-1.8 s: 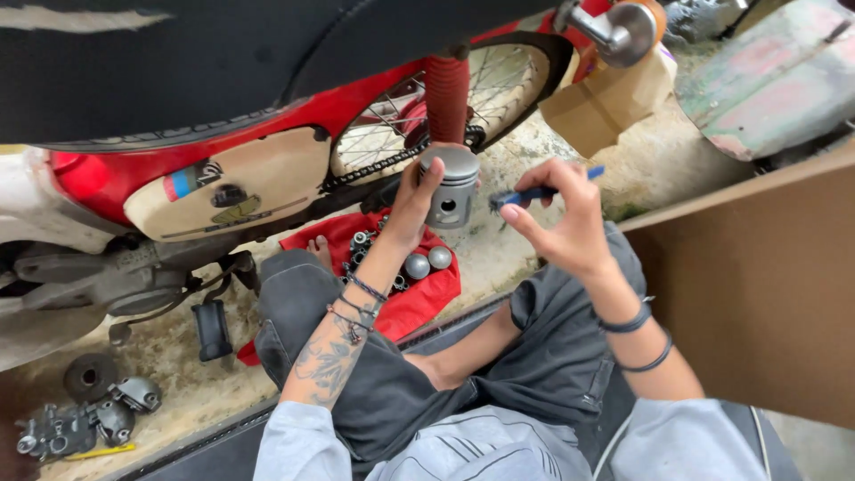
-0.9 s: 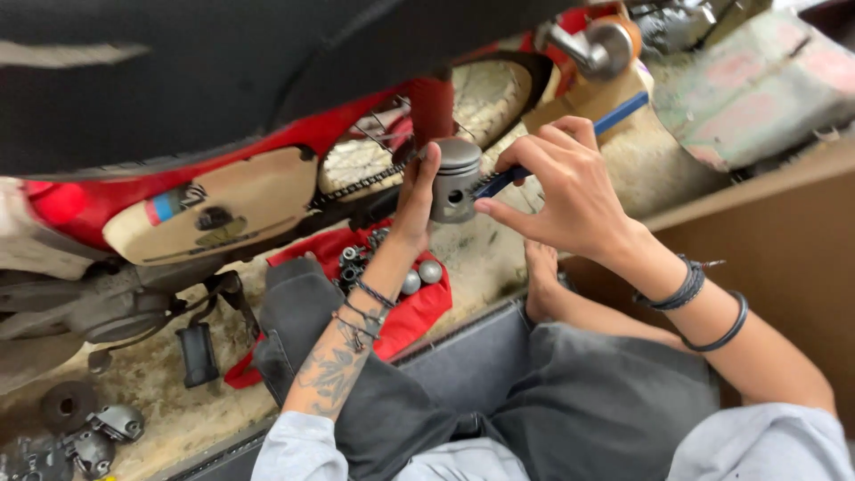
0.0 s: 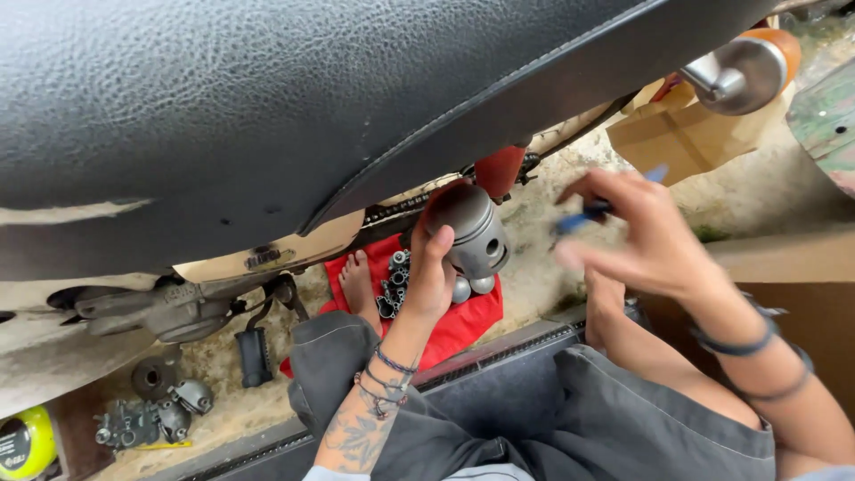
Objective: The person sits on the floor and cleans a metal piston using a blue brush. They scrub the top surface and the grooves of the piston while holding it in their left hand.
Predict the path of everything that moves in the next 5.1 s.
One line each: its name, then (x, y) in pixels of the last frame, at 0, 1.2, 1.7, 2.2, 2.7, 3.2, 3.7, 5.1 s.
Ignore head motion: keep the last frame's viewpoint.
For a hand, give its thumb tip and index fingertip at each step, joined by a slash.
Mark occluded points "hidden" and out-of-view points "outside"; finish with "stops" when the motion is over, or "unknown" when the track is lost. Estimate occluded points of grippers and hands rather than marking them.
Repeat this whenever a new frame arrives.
metal piston: (472, 231) (444, 228) (448, 233) (443, 233) (443, 234) (438, 228) (430, 236) (428, 235)
blue brush: (604, 203) (589, 225) (544, 202) (549, 192) (535, 219) (560, 189) (535, 215) (553, 194)
left hand: (449, 226)/(455, 191) (410, 216)/(446, 186) (424, 243)/(447, 182) (430, 247)/(448, 188) (433, 245)/(448, 190) (421, 247)/(440, 185) (408, 245)/(432, 193) (395, 242)/(427, 188)
right hand: (556, 257)/(560, 208) (525, 256)/(550, 227) (468, 283)/(494, 239) (488, 259)/(524, 213) (459, 317)/(503, 258) (489, 268)/(533, 218) (460, 317)/(507, 255) (488, 279)/(526, 226)

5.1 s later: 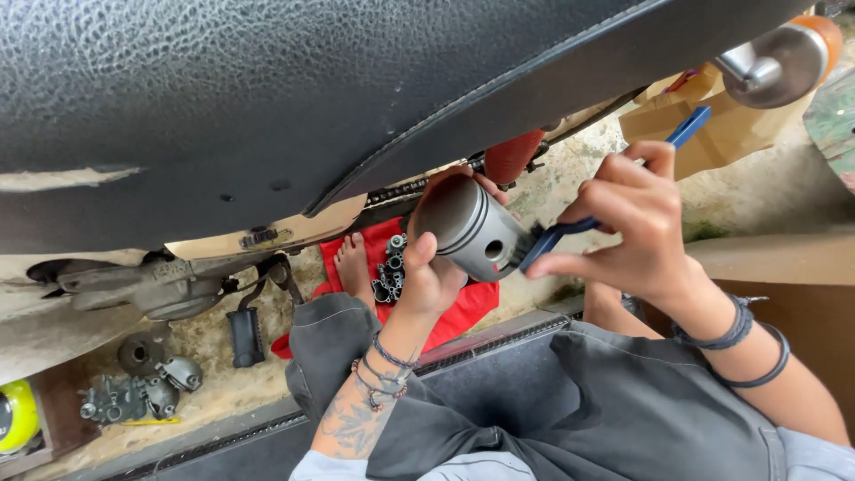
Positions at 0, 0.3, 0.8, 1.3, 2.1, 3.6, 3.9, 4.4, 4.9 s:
metal piston: (469, 228) (460, 254) (449, 255) (458, 245) (481, 236) (459, 230) (474, 243) (470, 242) (464, 233)
blue brush: (613, 198) (606, 193) (577, 209) (560, 223) (577, 228) (553, 256) (566, 256) (606, 203) (585, 276)
left hand: (434, 234)/(471, 176) (417, 246)/(474, 224) (417, 243)/(469, 228) (434, 233)/(480, 210) (486, 241)/(494, 188) (424, 215)/(462, 181) (448, 250)/(496, 200) (438, 270)/(483, 189) (502, 247)/(462, 190)
right hand: (529, 282)/(575, 228) (525, 284)/(564, 230) (505, 306)/(537, 247) (510, 281)/(544, 243) (520, 244)/(538, 241) (504, 272)/(552, 278) (517, 285)/(541, 273) (566, 213)/(591, 200) (566, 270)/(532, 252)

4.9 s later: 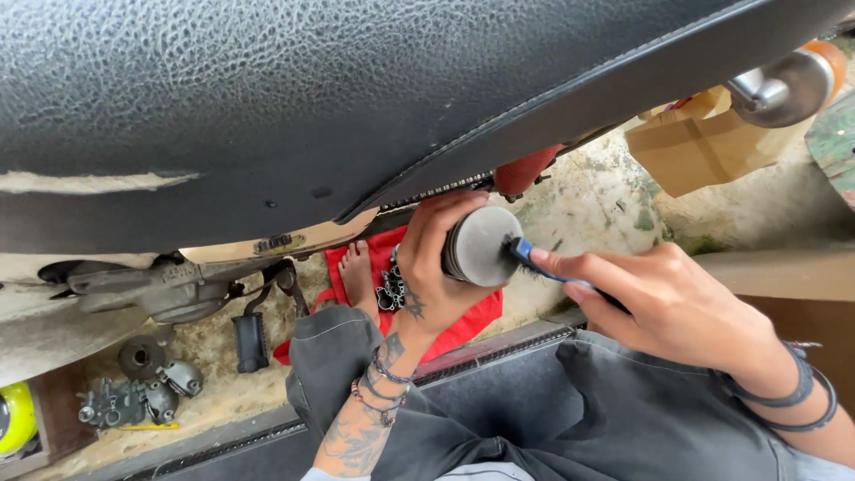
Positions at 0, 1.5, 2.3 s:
metal piston: (480, 246) (512, 273) (516, 274)
blue brush: (598, 290) (622, 232) (658, 222)
left hand: (518, 260)/(479, 204) (532, 265)/(522, 232) (537, 264)/(528, 231)
right hand: (579, 284)/(545, 265) (540, 289)/(565, 284) (561, 255)/(586, 247)

